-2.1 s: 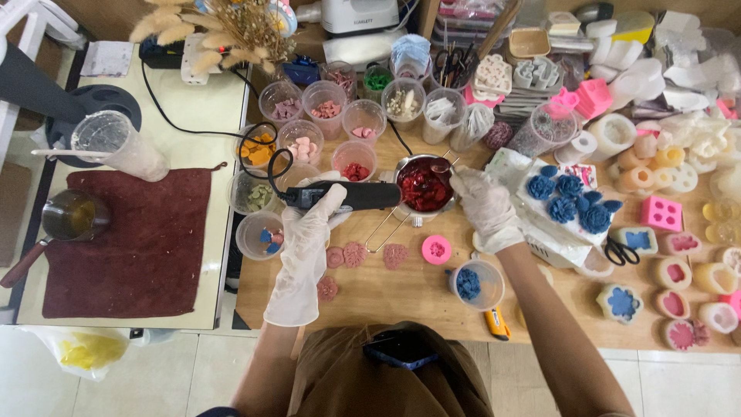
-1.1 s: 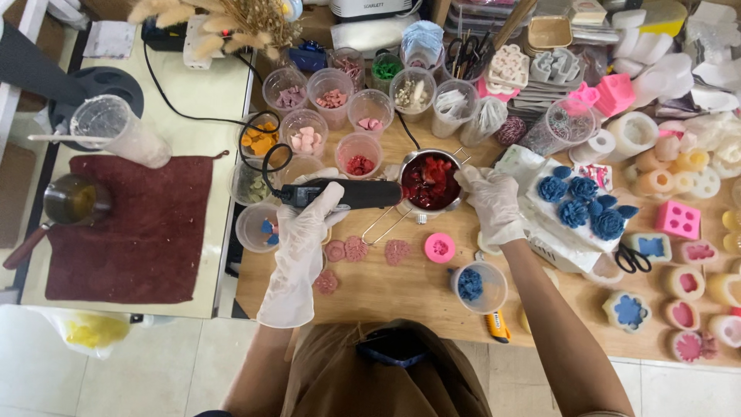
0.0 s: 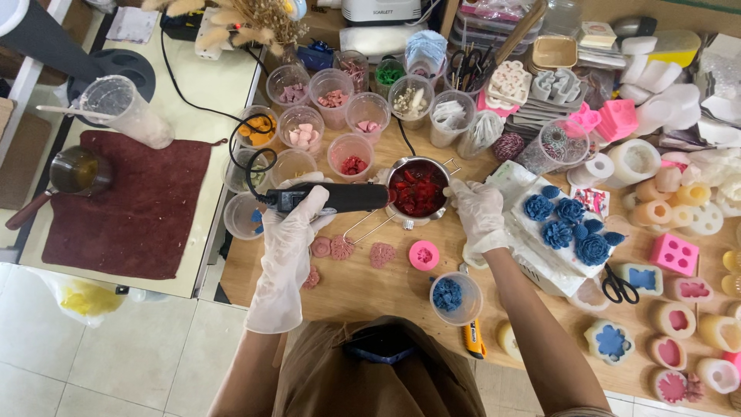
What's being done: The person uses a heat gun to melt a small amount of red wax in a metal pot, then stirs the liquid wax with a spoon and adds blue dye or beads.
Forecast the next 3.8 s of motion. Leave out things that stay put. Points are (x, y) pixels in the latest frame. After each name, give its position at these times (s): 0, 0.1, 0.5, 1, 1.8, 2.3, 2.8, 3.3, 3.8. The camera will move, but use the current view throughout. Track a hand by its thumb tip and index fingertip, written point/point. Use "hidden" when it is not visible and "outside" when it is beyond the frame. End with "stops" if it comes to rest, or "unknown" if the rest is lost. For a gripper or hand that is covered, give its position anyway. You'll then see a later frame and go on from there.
metal spoon: (440, 191) (435, 191) (432, 193) (442, 185) (433, 195) (427, 200) (418, 197) (422, 191) (429, 187)
left hand: (320, 193)/(315, 179) (321, 192)/(315, 179) (323, 191)/(318, 178) (326, 188)/(319, 172) (322, 187)/(315, 172) (330, 190)/(323, 175) (341, 197)/(332, 181) (345, 192)/(334, 176) (338, 189)/(328, 174)
right hand: (452, 183)/(451, 192) (449, 185)/(456, 192) (439, 191)/(444, 192) (457, 184)/(451, 191) (440, 213)/(438, 200) (438, 225)/(429, 210) (422, 220)/(417, 208) (429, 215)/(427, 199) (429, 203)/(432, 190)

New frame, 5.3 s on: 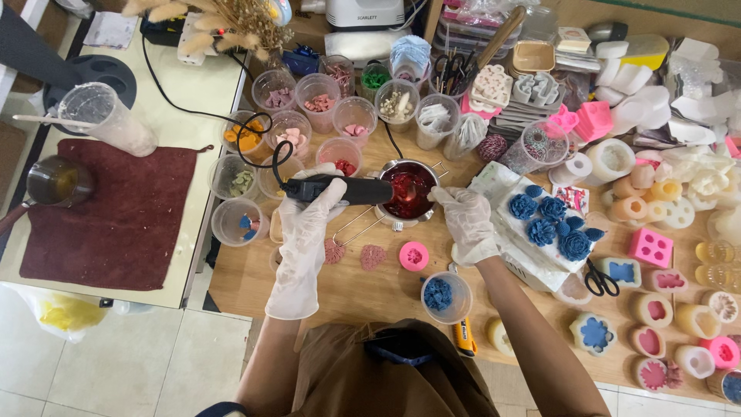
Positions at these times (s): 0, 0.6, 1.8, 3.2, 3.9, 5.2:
black heat gun: (339, 190) (339, 191) (344, 190) (363, 194) (360, 192) (342, 186)
metal spoon: (424, 193) (418, 208) (432, 202) (427, 206) stops
left hand: (339, 186)/(329, 171) (339, 187)/(329, 171) (343, 185)/(334, 171) (371, 193)/(362, 173) (368, 190)/(358, 171) (346, 185)/(333, 167)
right hand: (434, 193)/(433, 197) (422, 210)/(429, 219) (444, 201)/(441, 209) (438, 199)/(435, 208) (437, 198)/(433, 209) (435, 201)/(429, 205)

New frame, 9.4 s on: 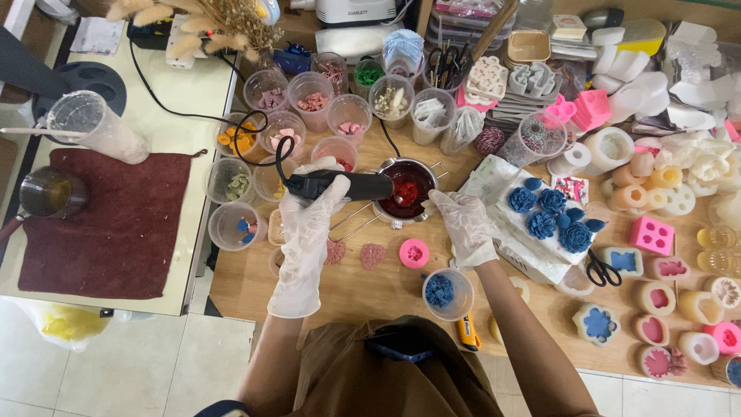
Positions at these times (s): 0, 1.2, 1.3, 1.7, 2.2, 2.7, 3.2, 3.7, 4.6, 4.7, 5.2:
black heat gun: (340, 185) (343, 185) (343, 185) (344, 186) (346, 186) (355, 188) (359, 190) (345, 186) (339, 184) stops
metal spoon: (419, 200) (419, 202) (418, 202) (418, 209) (416, 208) (419, 211) (419, 214) (419, 202) (421, 193) (417, 191) (408, 210)
left hand: (344, 185)/(330, 166) (345, 184)/(331, 165) (345, 184)/(332, 165) (346, 184)/(332, 164) (351, 186)/(338, 166) (361, 187)/(347, 165) (366, 191)/(354, 168) (351, 185)/(337, 164) (342, 182)/(327, 162) stops
right hand: (433, 194)/(431, 204) (425, 202)/(430, 210) (425, 206)/(429, 209) (424, 217)/(434, 223) (429, 230)/(420, 218) (425, 235)/(424, 222) (424, 235)/(424, 223) (425, 221)/(426, 207) (433, 190)/(427, 194) (426, 194)/(428, 191) (427, 226)/(416, 213)

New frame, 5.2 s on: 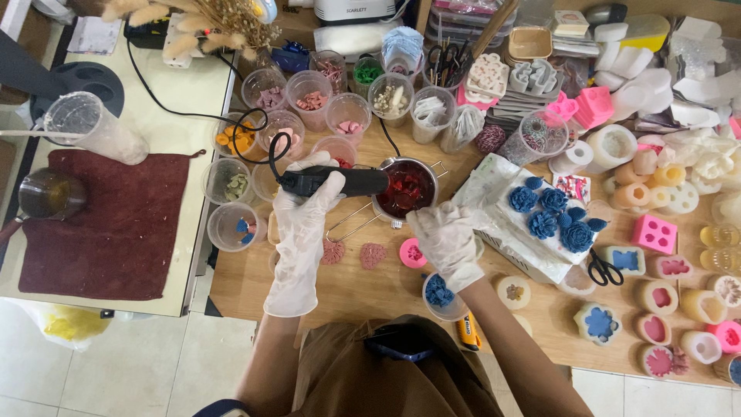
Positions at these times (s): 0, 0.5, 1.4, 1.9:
metal spoon: (408, 210) (414, 207) (420, 203) (422, 201)
right hand: (427, 225)/(415, 212) (434, 199)/(425, 203) (424, 207)/(432, 208) (437, 196)/(430, 201)

